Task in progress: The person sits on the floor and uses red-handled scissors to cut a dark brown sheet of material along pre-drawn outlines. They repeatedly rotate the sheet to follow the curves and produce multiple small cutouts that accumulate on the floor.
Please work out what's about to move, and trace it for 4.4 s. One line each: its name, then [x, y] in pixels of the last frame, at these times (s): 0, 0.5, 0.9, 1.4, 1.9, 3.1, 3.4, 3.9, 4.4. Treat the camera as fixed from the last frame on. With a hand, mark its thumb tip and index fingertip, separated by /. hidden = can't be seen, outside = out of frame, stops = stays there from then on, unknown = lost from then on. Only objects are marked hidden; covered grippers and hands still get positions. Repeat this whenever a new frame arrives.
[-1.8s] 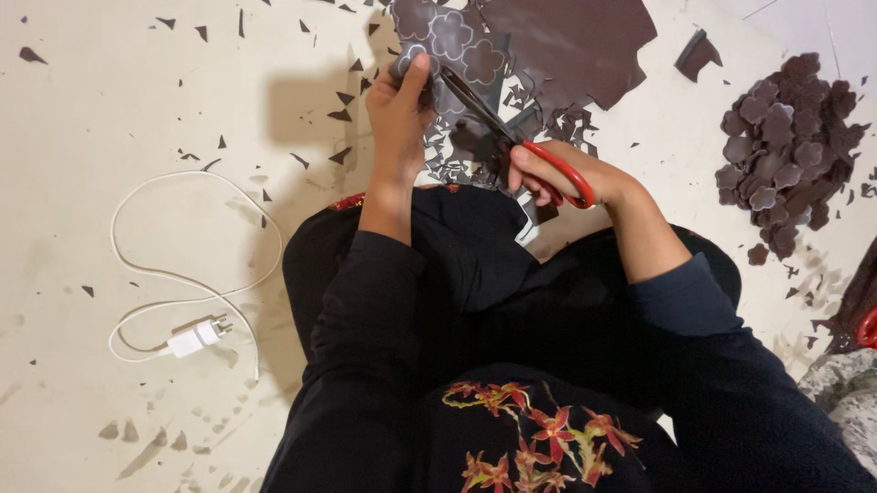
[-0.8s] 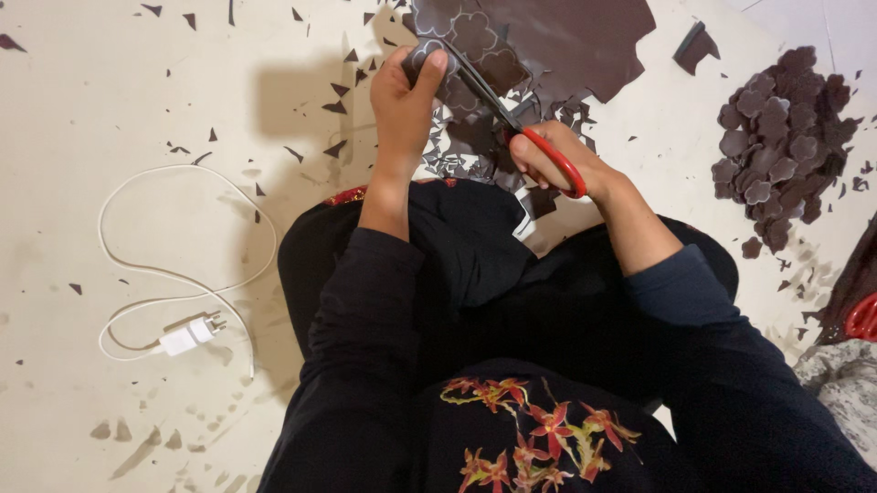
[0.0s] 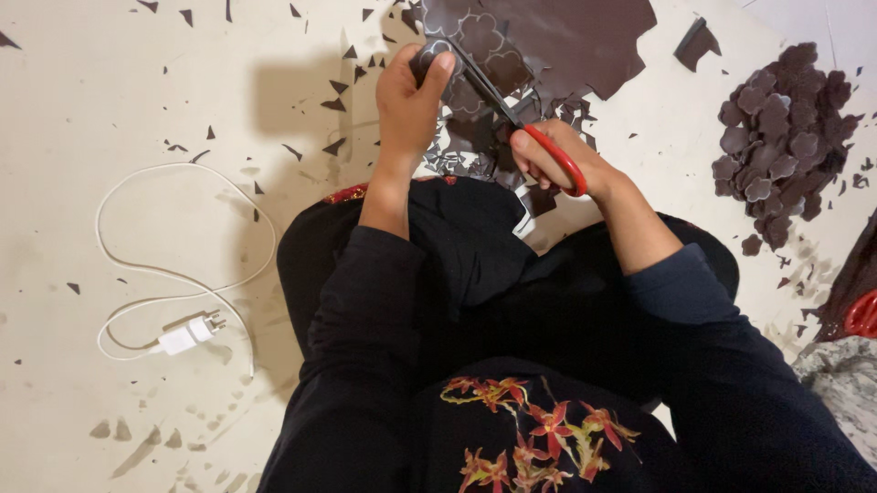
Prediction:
brown sheet with flower outlines: [473, 48] [472, 49] [477, 57] [479, 59] hidden [380, 53] stops
small brown flower cutout: hidden hidden hidden hidden [432, 65] [464, 71] stops
left hand: [447, 56]/[445, 68] [446, 58]/[446, 69] [453, 66]/[451, 78] [452, 64]/[452, 75] [447, 62]/[441, 61] [474, 74]/[468, 75] stops
right hand: [516, 133]/[534, 171] [512, 134]/[535, 173] [518, 126]/[542, 171] [521, 125]/[546, 170] [529, 124]/[526, 161] [525, 136]/[506, 151] [526, 141]/[502, 153] [534, 133]/[516, 162] [534, 133]/[530, 164]

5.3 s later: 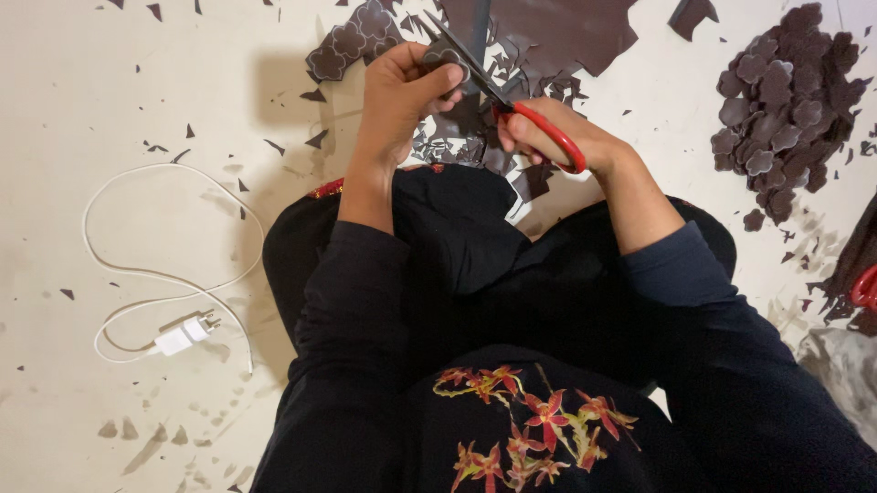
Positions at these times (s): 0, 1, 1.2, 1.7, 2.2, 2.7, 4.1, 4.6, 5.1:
red-handled scissors: [507, 101] [506, 101] [505, 101] [503, 102] [495, 101] [496, 99] [528, 233] [530, 183] [717, 123]
small brown flower cutout: [444, 60] [440, 60] [440, 60] [433, 55] [432, 51] [441, 57] [485, 184] [509, 164] [638, 64]
left hand: [457, 70]/[449, 65] [449, 60]/[445, 62] [446, 59]/[444, 63] [441, 53]/[436, 60] [442, 51]/[436, 59] [448, 58]/[444, 66] [498, 183]/[497, 176] [521, 152]/[519, 156] [727, 107]/[726, 96]
right hand: [514, 119]/[518, 150] [512, 124]/[512, 145] [513, 127]/[512, 145] [511, 130]/[511, 148] [499, 116]/[510, 148] [504, 111]/[506, 155] [555, 361]/[560, 339] outside outside

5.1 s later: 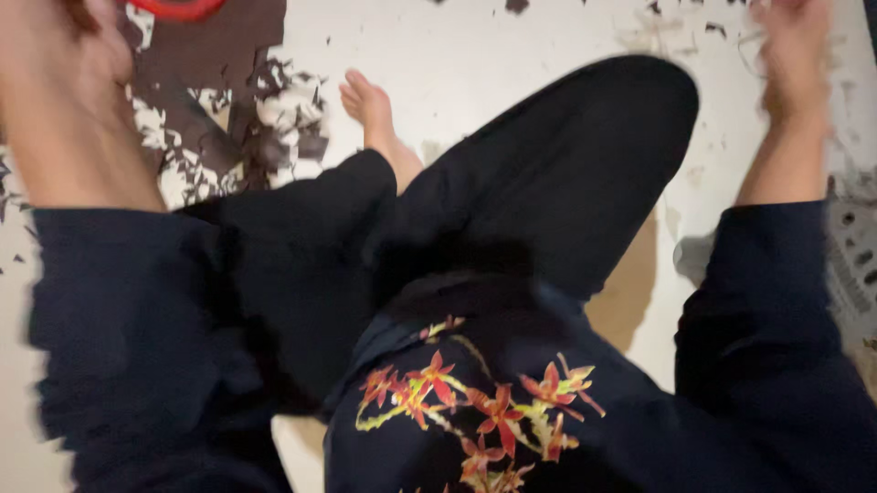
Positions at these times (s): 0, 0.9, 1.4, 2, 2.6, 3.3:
red-handled scissors: [175, 7] outside [164, 55] [197, 64] [237, 45] [261, 8]
small brown flower cutout: [207, 19] outside hidden hidden hidden hidden
left hand: outside outside [172, 15]/[140, 33] [204, 42]/[176, 41] [237, 28]/[213, 38] [258, 2]/outside
right hand: outside [680, 68]/[718, 69] [680, 31]/[715, 37] outside outside outside

